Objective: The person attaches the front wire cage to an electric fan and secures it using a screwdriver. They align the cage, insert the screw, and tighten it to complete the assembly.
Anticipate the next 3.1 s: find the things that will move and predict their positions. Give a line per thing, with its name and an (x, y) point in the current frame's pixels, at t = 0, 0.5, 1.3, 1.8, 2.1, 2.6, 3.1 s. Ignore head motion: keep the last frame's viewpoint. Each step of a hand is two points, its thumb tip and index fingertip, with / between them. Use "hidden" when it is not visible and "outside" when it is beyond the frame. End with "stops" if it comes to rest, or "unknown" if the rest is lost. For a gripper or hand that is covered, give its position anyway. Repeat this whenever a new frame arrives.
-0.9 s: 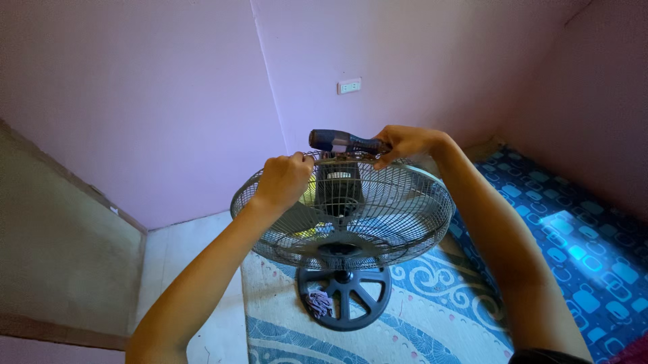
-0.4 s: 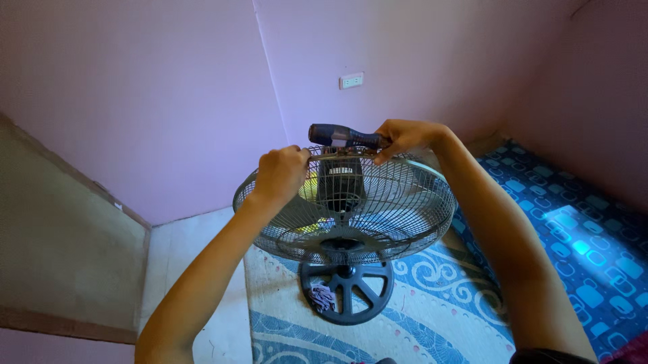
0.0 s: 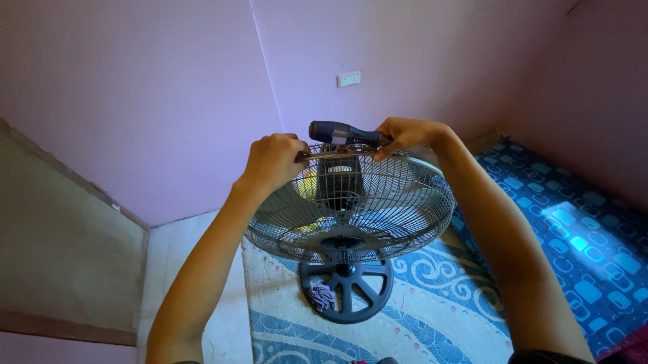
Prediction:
left hand: (305, 164)/(305, 158) (367, 197)/(334, 169) (375, 190)/(338, 169) (374, 190)/(338, 168) (376, 189)/(339, 168) (376, 189)/(338, 165) (374, 183)/(339, 163)
right hand: (378, 163)/(382, 158) (378, 162)/(382, 156) (379, 163)/(384, 157) (380, 163)/(385, 158) (379, 163)/(384, 157) (379, 163)/(386, 157) (375, 153)/(376, 143)

